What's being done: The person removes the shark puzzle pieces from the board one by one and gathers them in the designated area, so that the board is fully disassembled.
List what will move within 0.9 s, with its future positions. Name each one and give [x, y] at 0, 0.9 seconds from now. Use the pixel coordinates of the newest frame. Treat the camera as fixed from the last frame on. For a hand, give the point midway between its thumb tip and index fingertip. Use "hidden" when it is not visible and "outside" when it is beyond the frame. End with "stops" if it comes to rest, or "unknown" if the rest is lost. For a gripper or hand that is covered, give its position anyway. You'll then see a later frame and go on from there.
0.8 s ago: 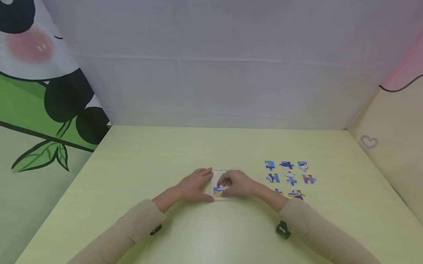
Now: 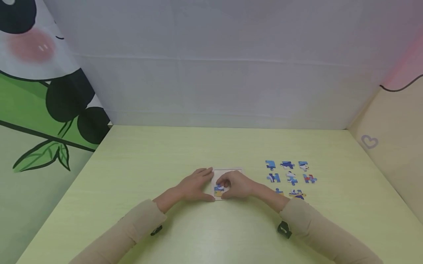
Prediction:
blue and yellow puzzle piece: [219, 191] [239, 182]
right hand: [214, 190] [232, 180]

